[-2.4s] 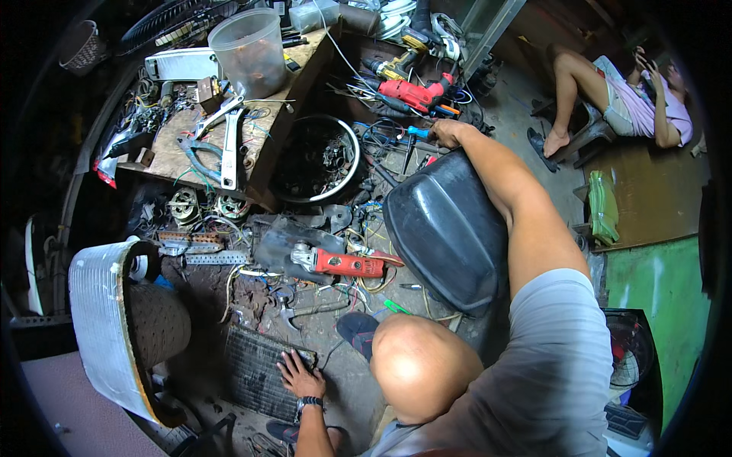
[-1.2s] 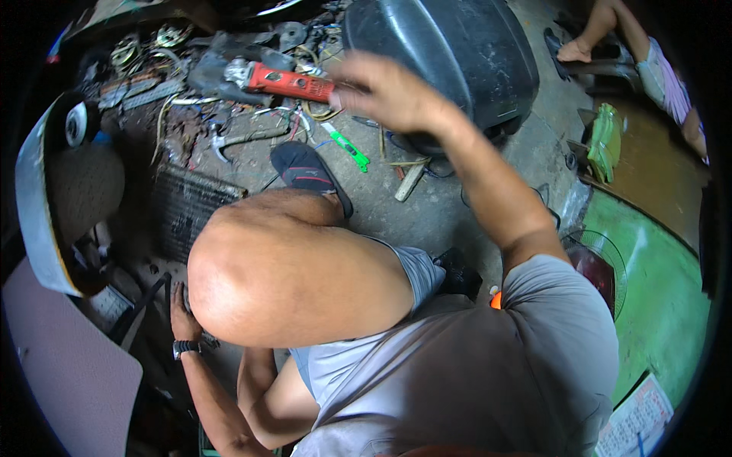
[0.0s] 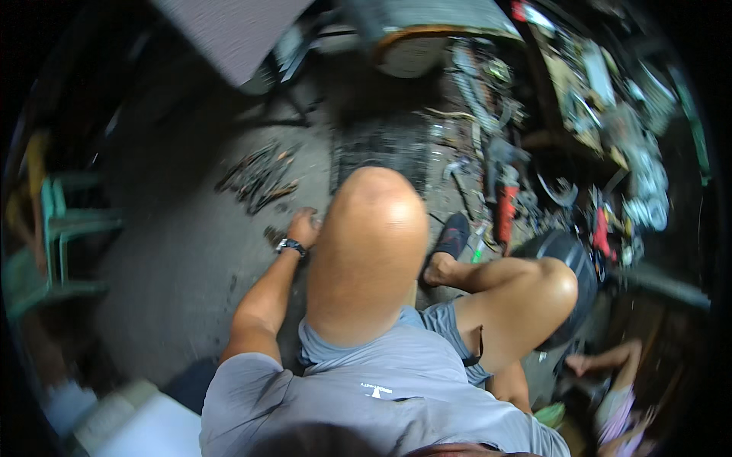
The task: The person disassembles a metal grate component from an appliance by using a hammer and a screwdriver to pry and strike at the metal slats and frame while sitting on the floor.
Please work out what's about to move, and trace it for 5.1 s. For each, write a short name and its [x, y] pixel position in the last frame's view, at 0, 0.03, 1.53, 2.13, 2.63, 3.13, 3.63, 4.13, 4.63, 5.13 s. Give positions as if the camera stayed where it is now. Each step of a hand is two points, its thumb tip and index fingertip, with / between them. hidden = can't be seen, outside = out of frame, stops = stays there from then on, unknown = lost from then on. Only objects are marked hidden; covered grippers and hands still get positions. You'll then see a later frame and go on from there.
left hand: [323, 223]/[320, 212] [322, 214]/[319, 203] [548, 112]/[565, 112] [588, 142]/[587, 139] [589, 140]/[586, 138] [592, 135]/[590, 131] [458, 131]/[460, 129] [448, 82]/[448, 78] [447, 80]/[444, 73] [448, 65]/[451, 57]
right hand: [497, 301]/[501, 297] [497, 302]/[500, 297] [502, 164]/[495, 163] [550, 167]/[550, 164] [592, 221]/[594, 223] [594, 229]/[599, 230] [593, 223]/[596, 224] [547, 232]/[544, 232] [549, 237]/[545, 236] [558, 202]/[560, 201]

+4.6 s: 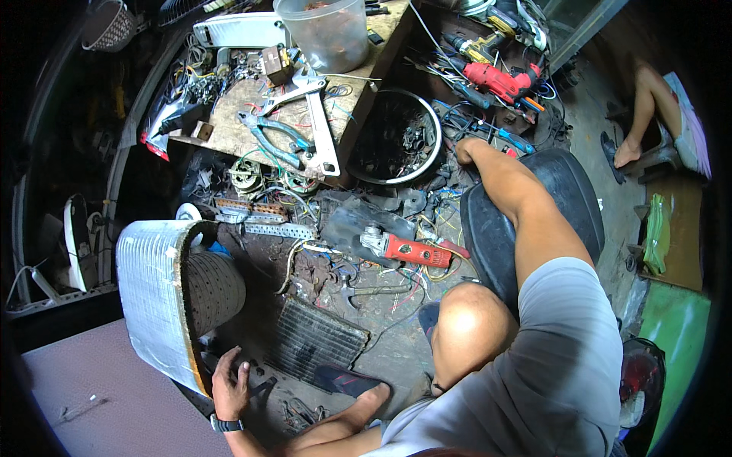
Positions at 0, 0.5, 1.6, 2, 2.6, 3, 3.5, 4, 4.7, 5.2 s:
long screwdriver: hidden hidden hidden hidden hidden hidden hidden hidden [450, 100] [407, 206]
left hand: [245, 364]/[238, 351] [232, 382]/[222, 366] [238, 422]/[227, 406] [242, 416]/[232, 401] [240, 409]/[231, 395] [236, 402]/[228, 387] [236, 405]/[228, 391] [230, 402]/[224, 390] [245, 399]/[237, 386] [279, 429]/[263, 411]
right hand: [469, 161]/[466, 161] [426, 169]/[426, 157] [439, 301]/[445, 283] [462, 292]/[469, 281] [428, 278]/[434, 266] [433, 275]/[438, 263] [431, 271]/[438, 261] [435, 251]/[438, 242] [452, 107]/[455, 111] [444, 259]/[439, 237]

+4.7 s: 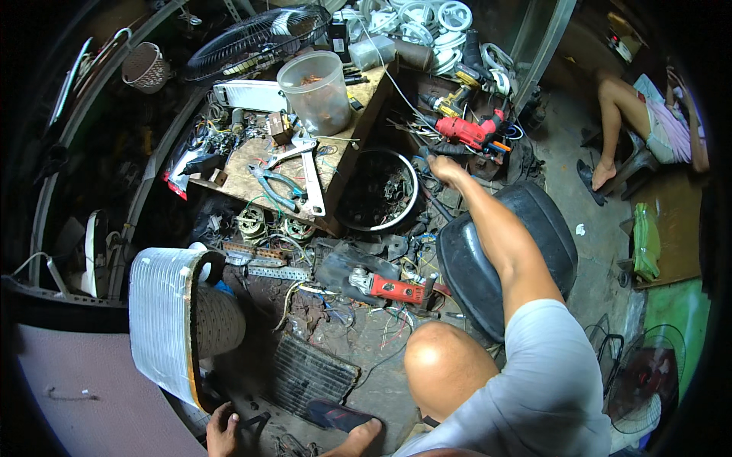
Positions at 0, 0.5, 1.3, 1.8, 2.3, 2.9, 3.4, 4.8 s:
finned metal grate: [312, 379] [312, 379] [309, 371] [324, 370] [332, 365] [332, 365] [331, 379] [312, 400]
claw hammer: [428, 292] [428, 292] [428, 292] [428, 292] [428, 292] [428, 292] [428, 292] [360, 301]
long screwdriver: [421, 155] [375, 239] [276, 405] [278, 379] [288, 369] [280, 416] [295, 388] [298, 374]
left hand: [233, 417]/[227, 406] [262, 439]/[248, 421] [280, 426]/[275, 425] [288, 392]/[283, 389] [295, 387]/[287, 380] [287, 439]/[279, 434] [296, 407]/[292, 408] [295, 386]/[294, 388]
right hand: [423, 161]/[427, 165] [409, 282]/[407, 267] [329, 370]/[330, 343] [357, 389]/[374, 371] [367, 390]/[378, 379] [362, 351]/[356, 322] [381, 373]/[375, 348] [353, 332]/[360, 318]

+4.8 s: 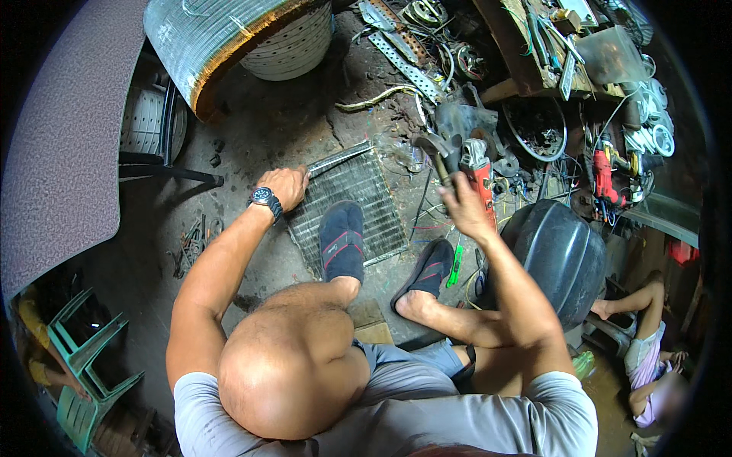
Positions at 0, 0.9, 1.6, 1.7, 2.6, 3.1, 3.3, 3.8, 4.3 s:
claw hammer: [443, 169] [389, 167] [395, 163] [378, 168] [369, 152] [393, 143] [380, 159] [383, 139] [387, 157]
long screwdriver: [325, 166] [335, 163] [330, 162] [331, 162] [315, 166] [313, 165] [318, 167] [309, 172] [309, 171]
left hand: [309, 175]/[301, 176] [314, 174]/[305, 175] [309, 174]/[302, 175] [314, 170]/[305, 171] [298, 179]/[290, 180] [298, 174]/[290, 176] [300, 180]/[292, 181] stops
right hand: [441, 188]/[452, 183] [386, 174]/[392, 177] [378, 171]/[384, 172] [376, 173]/[385, 178] [364, 171]/[371, 178] [383, 166]/[384, 174] [378, 176]/[381, 180] [381, 161]/[377, 169] [377, 173]/[380, 172]

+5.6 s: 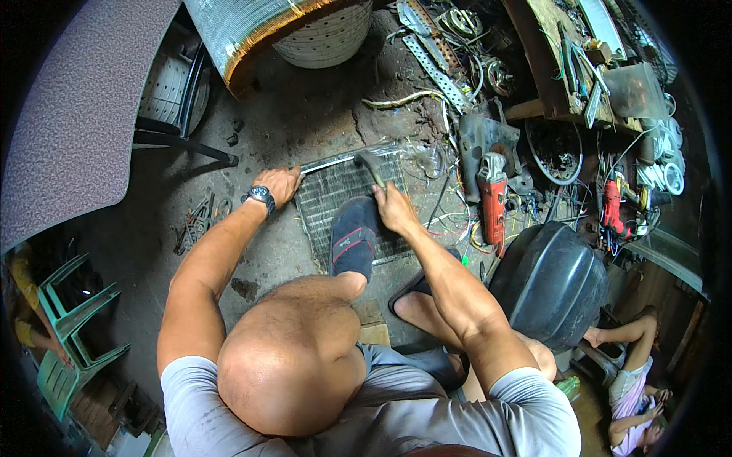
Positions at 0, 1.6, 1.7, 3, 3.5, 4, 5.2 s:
claw hammer: [376, 176] [356, 158] [359, 147] [365, 175] [339, 175] [325, 153] [317, 174]
long screwdriver: [319, 166] [295, 177] [294, 176] [291, 178] [281, 185] [270, 190] [267, 189]
left hand: [299, 178]/[290, 174] [275, 193]/[268, 190] [275, 192]/[269, 188] [267, 193]/[261, 189] [261, 196]/[256, 194] [253, 198]/[248, 195] [249, 202]/[242, 199]
right hand: [377, 179]/[386, 180] [358, 176]/[368, 175] [358, 175]/[368, 173] [352, 179]/[365, 167] [345, 183]/[359, 179] [331, 180]/[342, 172] [318, 178]/[331, 170]

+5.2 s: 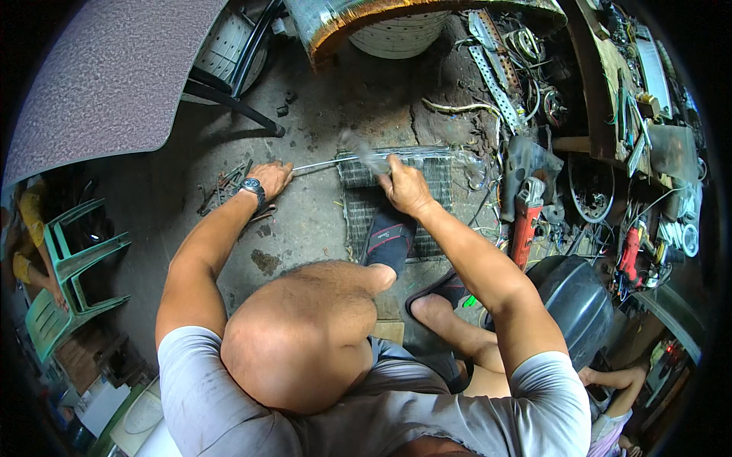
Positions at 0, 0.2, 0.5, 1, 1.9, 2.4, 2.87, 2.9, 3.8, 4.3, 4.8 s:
claw hammer: [372, 161] [363, 136] [366, 145] [372, 141] [441, 207] [439, 221] [457, 233] [456, 232] [363, 164] [368, 150] [434, 174]
long screwdriver: [311, 166] [306, 169] [309, 168] [308, 168] [307, 166] [287, 193] [312, 165] [311, 165] [312, 161] [311, 164] [313, 154]
left hand: [291, 175]/[284, 170] [289, 177]/[283, 172] [290, 176]/[286, 171] [289, 176]/[283, 172] [285, 192]/[280, 194] [263, 223]/[259, 219] [293, 167]/[289, 166] [293, 166]/[289, 165] [293, 160]/[289, 158] [294, 164]/[291, 163] [291, 165]/[285, 164]
right hand: [373, 166]/[386, 161] [367, 161]/[380, 156] [370, 158]/[386, 157] [373, 159]/[389, 161] [426, 223]/[448, 217] [422, 234]/[444, 229] [448, 241]/[460, 244] [448, 239]/[460, 243] [368, 178]/[384, 178] [368, 173]/[381, 166] [428, 188]/[436, 196]

